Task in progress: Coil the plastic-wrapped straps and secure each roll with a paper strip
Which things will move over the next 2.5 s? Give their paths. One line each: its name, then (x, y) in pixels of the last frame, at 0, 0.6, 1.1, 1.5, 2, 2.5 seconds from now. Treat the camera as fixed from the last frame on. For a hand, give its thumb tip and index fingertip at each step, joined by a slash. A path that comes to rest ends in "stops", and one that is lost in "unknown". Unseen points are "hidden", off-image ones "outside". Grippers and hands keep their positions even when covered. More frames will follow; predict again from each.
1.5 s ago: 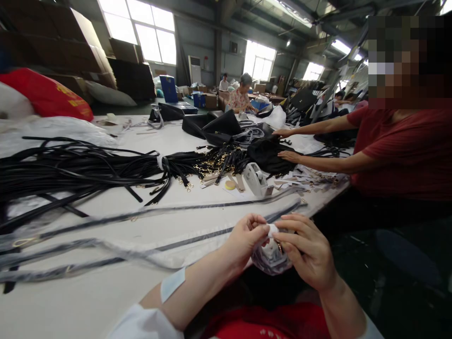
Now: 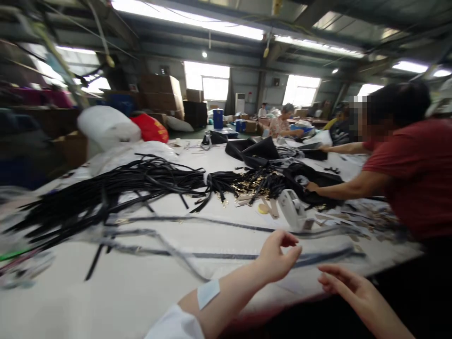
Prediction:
plastic-wrapped strap with gold clasps: (230, 223) (234, 227) (355, 326) outside (355, 314) (332, 279)
left hand: (299, 246)/(296, 243) (239, 229)/(238, 220) outside (306, 229)/(322, 245) (337, 274)/(339, 303) (338, 309)/(341, 278)
right hand: (323, 273)/(315, 269) (324, 295)/(313, 285) (348, 268)/(330, 262) outside (421, 309)/(405, 302) (348, 282)/(337, 280)

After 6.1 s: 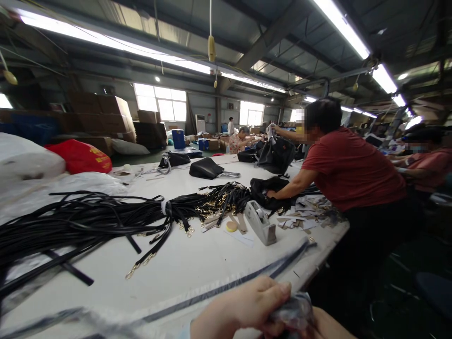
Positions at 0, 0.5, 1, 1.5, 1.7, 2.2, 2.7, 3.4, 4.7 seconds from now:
plastic-wrapped strap with gold clasps: (293, 313) outside (289, 299) (272, 272) (287, 286) (287, 302) (282, 276) (269, 265) (300, 297)
left hand: (286, 284)/(283, 334) outside (273, 267)/(297, 327) (255, 239)/(274, 244) (294, 285)/(288, 281) (289, 289)/(271, 305) (265, 253)/(282, 300) (255, 241)/(274, 276) (308, 319)/(298, 318)

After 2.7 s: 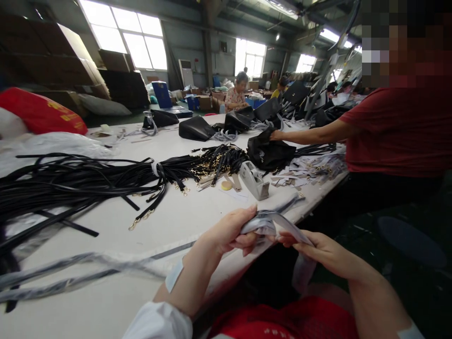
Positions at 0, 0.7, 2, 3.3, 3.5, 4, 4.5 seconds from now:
plastic-wrapped strap with gold clasps: (272, 224) (260, 216) (287, 240) (282, 257) (283, 251) (285, 233) (284, 247)
left hand: (257, 206)/(271, 243) (248, 196)/(264, 225) (293, 256)/(283, 254) (284, 223)/(285, 216) (292, 236)/(291, 233) (277, 214)/(282, 216) (288, 227)/(292, 232)
right hand: (295, 245)/(280, 236) (308, 226)/(300, 216) (341, 245)/(310, 210) (282, 251)/(283, 253) (284, 243)/(284, 245) (287, 238)/(287, 252) (288, 247)/(283, 245)

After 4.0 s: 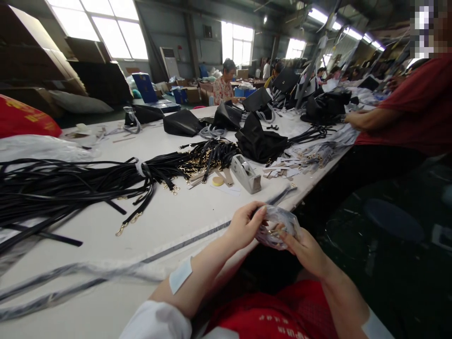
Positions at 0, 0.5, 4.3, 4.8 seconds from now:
plastic-wrapped strap with gold clasps: (275, 227) (275, 241) hidden hidden
left hand: (266, 209)/(272, 210) (277, 222)/(282, 225) unknown
right hand: (277, 232)/(278, 245) (278, 241)/(274, 238) (249, 188)/(248, 184) (251, 186)/(251, 189)

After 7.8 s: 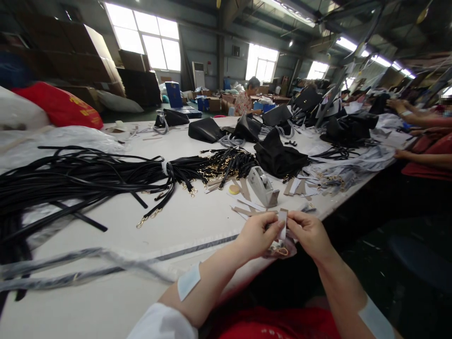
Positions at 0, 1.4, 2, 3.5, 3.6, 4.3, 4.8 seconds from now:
plastic-wrapped strap with gold clasps: (280, 242) (277, 239) (275, 242) (265, 213) (267, 217) (272, 227) (278, 229)
white paper strip: (282, 223) (276, 218) (281, 228) (269, 208) (271, 212) (276, 220) (285, 222)
left hand: (284, 223)/(281, 234) (289, 223)/(281, 220) (284, 217)/(279, 221) (270, 204)/(267, 205) (272, 208)/(271, 208) (271, 214)/(275, 217) (277, 233)/(283, 224)
right hand: (284, 219)/(280, 224) (286, 229)/(276, 217) (289, 236)/(277, 220) (291, 204)/(290, 209) (291, 209)/(289, 214) (277, 226)/(283, 238) (276, 231)/(266, 229)

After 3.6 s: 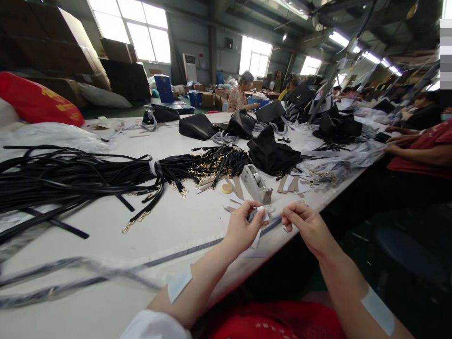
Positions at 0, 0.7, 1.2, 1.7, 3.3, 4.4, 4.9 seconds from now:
plastic-wrapped strap with gold clasps: (258, 219) (264, 230) (269, 234) (279, 237) hidden hidden hidden
plastic-wrapped strap with gold clasps: (162, 261) (162, 261) (162, 261) (162, 261) (173, 257) (284, 260) (297, 252)
white paper strip: (263, 214) (267, 223) (276, 226) (293, 237) hidden hidden hidden
left hand: (264, 211)/(262, 210) (262, 218)/(267, 220) (268, 238)/(274, 229) (281, 249)/(290, 245) (245, 231)/(242, 225) (240, 193)/(272, 216) (181, 181)/(203, 188)
right hand: (283, 210)/(281, 216) (268, 230)/(274, 242) (266, 236)/(257, 234) (287, 241)/(279, 236) (287, 238)/(285, 240) (277, 228)/(265, 237) (386, 283)/(367, 295)

